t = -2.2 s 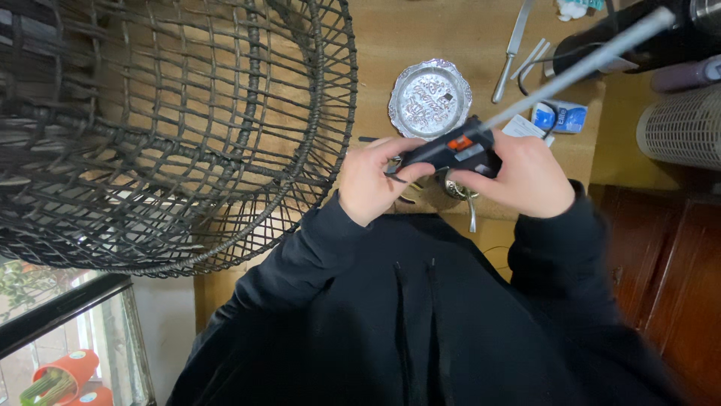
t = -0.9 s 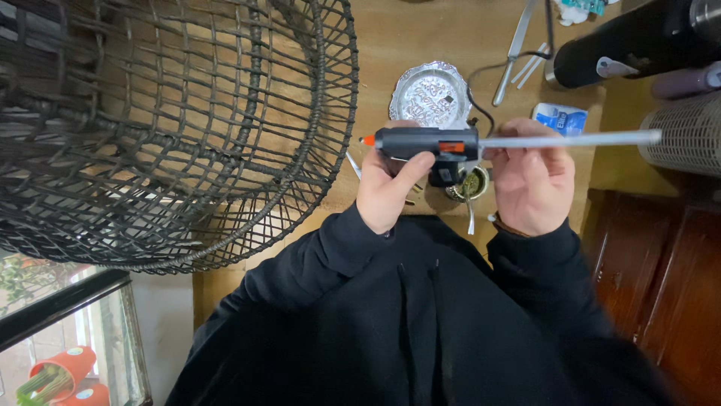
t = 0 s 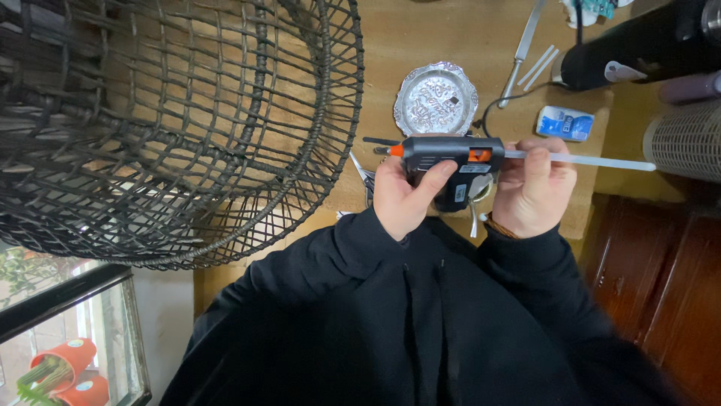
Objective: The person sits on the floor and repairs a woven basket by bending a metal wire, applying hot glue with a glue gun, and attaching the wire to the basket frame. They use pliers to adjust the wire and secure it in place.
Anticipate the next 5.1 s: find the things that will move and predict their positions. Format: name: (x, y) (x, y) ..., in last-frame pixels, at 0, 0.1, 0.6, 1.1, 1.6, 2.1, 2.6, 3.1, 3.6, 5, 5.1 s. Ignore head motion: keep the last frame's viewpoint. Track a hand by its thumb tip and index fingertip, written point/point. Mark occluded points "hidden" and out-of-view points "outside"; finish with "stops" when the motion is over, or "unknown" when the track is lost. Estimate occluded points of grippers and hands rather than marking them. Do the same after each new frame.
black hot glue gun with glue stick: (454, 157) (454, 156) (451, 153) (448, 153) (467, 147) (491, 101) (444, 102) (455, 115) (515, 139) (471, 158) (470, 158)
short dark weaving strand: hidden hidden hidden hidden hidden (441, 161) (397, 161) (383, 144) (416, 194) (374, 198) (375, 196)
left hand: (454, 164)/(446, 149) (452, 165)/(445, 149) (448, 160)/(441, 149) (440, 156)/(436, 146) (465, 150)/(457, 142) (470, 162)/(459, 139) (424, 162)/(427, 144) (380, 151)/(401, 154) (403, 199)/(412, 183) (374, 203)/(367, 214) (375, 203)/(368, 213)
right hand: (540, 144)/(527, 148) (537, 143)/(524, 150) (535, 140)/(523, 139) (521, 147)/(523, 140) (523, 140)/(536, 124) (490, 119)/(526, 85) (449, 116)/(461, 95) (470, 125)/(467, 104) (479, 177)/(523, 96) (454, 176)/(495, 130) (454, 176)/(496, 129)

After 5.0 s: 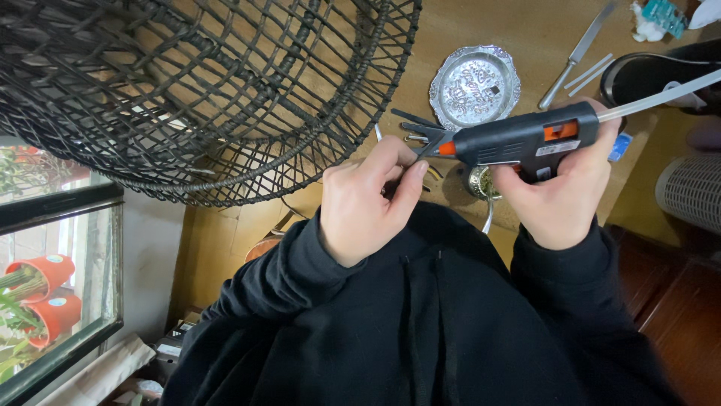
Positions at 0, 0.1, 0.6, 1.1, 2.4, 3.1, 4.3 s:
black hot glue gun with glue stick: (530, 139) (528, 138) (526, 133) (530, 124) (522, 125) (519, 125) (472, 91)
short dark weaving strand: (419, 157) (420, 156) (419, 151) (419, 146) (416, 148) (420, 142) (437, 128)
left hand: (417, 163)/(407, 173) (418, 163)/(408, 173) (420, 155)/(408, 166) (419, 150)/(409, 164) (420, 144)/(408, 158) (420, 142)/(409, 154) (434, 139)/(429, 153)
right hand: (503, 156)/(568, 111) (502, 156)/(568, 111) (506, 151)/(569, 105) (509, 140)/(573, 97) (507, 147)/(580, 97) (504, 147)/(574, 101) (470, 103)/(497, 81)

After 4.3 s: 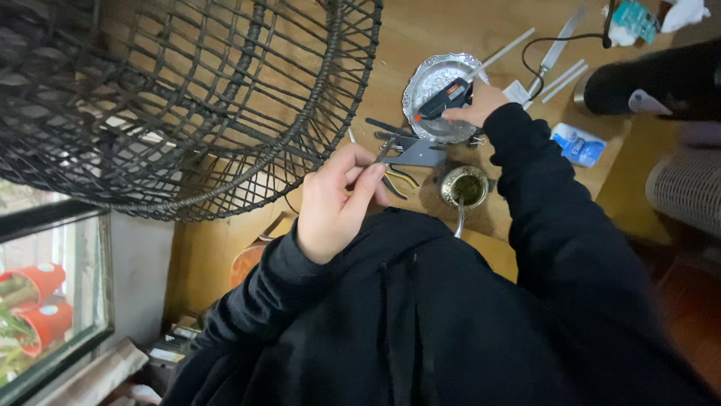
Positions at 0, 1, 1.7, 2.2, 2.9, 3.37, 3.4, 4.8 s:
black hot glue gun with glue stick: (447, 99) (427, 100) stops
short dark weaving strand: (382, 155) (197, 246) (211, 211) (207, 207) (217, 200) (216, 193) (213, 193) (194, 206)
left hand: (378, 166)/(376, 179) (176, 266)/(191, 263) (160, 212)/(196, 182) (170, 205)/(184, 188) (166, 206)/(182, 186) (169, 206)/(183, 183) (170, 205)/(184, 184) (180, 209)/(183, 199)
right hand: (443, 113)/(471, 89) (222, 254)/(222, 257) (214, 222)/(217, 216) (206, 214)/(211, 207) (215, 208)/(223, 200) (224, 202)/(222, 206) (220, 202)/(220, 206) (206, 209)/(215, 217)

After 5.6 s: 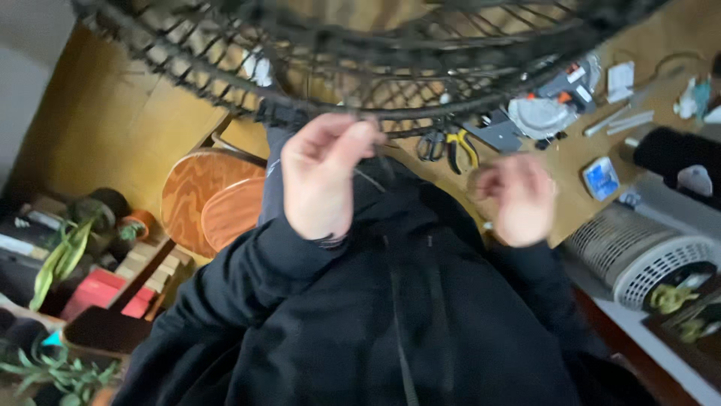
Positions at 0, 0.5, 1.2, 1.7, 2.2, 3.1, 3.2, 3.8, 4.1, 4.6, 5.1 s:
short dark weaving strand: (383, 161) (354, 143) (363, 166) (325, 133) (309, 139) (304, 144) (302, 147) (318, 154) (305, 135) hidden hidden
yellow and black pliers: (457, 143) (457, 134) (471, 176) (435, 156) (417, 162) (417, 159) (419, 159) (425, 156) (425, 152) (416, 155) (412, 164)
left hand: (367, 127)/(361, 126) (331, 120)/(327, 126) (332, 133)/(327, 134) (329, 144)/(320, 151) (315, 141)/(306, 150) (306, 162)/(309, 135) (303, 172)/(305, 135) (325, 188)/(324, 174) (311, 158)/(328, 167) (296, 136)/(324, 168) (301, 150)/(334, 169)
right hand: (500, 160)/(489, 162) (453, 163)/(477, 143) (478, 207)/(494, 185) (447, 184)/(430, 136) (432, 186)/(417, 145) (425, 179)/(417, 149) (426, 177)/(418, 151) (424, 177)/(422, 154) (429, 180)/(417, 151) (428, 172)/(410, 145) (423, 180)/(407, 151)

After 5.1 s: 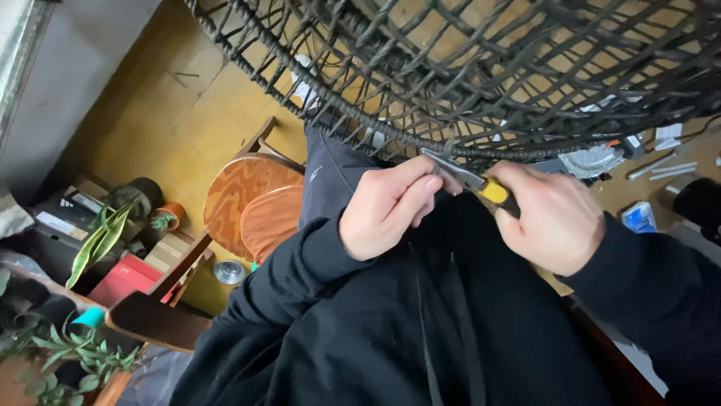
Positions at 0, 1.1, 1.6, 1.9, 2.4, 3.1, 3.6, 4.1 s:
yellow and black pliers: (492, 192) (499, 196) (522, 248) (524, 215) (552, 198) hidden hidden hidden
gray plier stapler: (550, 165) (550, 165) (550, 165) (550, 165) (551, 168) (609, 233) (555, 218) (504, 220)
left hand: (436, 176)/(453, 193) (466, 193)/(445, 181) (569, 261)/(538, 251) (586, 234)/(579, 229) (520, 169)/(564, 152) (625, 280)/(612, 217) (493, 225)/(475, 186) (426, 178)/(425, 183)
right hand: (506, 209)/(492, 180) (515, 222)/(504, 172) (487, 260)/(496, 245) (495, 228)/(510, 219) (514, 215)/(540, 192) (540, 275)/(566, 241) (509, 232)/(504, 205) (499, 245)/(495, 200)

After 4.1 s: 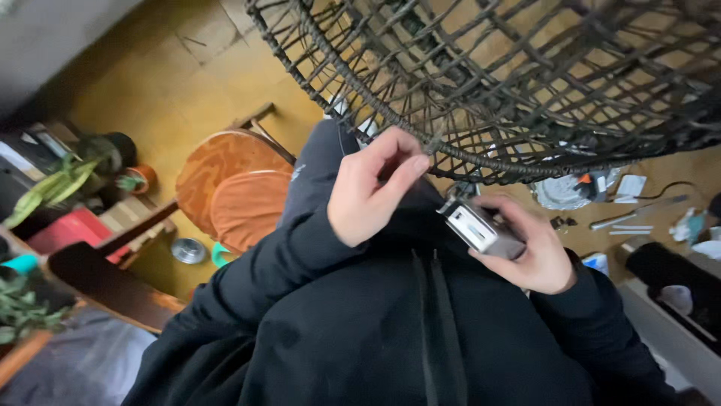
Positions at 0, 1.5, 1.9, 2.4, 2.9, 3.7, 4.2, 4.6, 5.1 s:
short dark weaving strand: (431, 149) (410, 141) (422, 143) hidden hidden hidden hidden hidden (434, 141)
yellow and black pliers: hidden hidden hidden hidden (583, 261) (506, 224) (533, 326) (530, 302) (481, 199)
gray plier stapler: (481, 228) (482, 198) (489, 202) (497, 236) (514, 276) (493, 203) (523, 179) (513, 189) (513, 189)
left hand: (425, 157)/(421, 165) (402, 150)/(404, 162) (408, 151)/(422, 153) (447, 149)/(444, 167) (519, 306)/(517, 244) (511, 215)/(484, 183) (526, 193)/(497, 169) (490, 229)/(483, 206) (425, 152)/(435, 154)
right hand: (473, 249)/(477, 206) (462, 213)/(479, 185) (453, 221)/(471, 211) (465, 253)/(475, 233) (469, 292)/(484, 276) (484, 232)/(504, 218) (500, 343)/(506, 313) (518, 306)/(507, 286) (489, 228)/(477, 183)

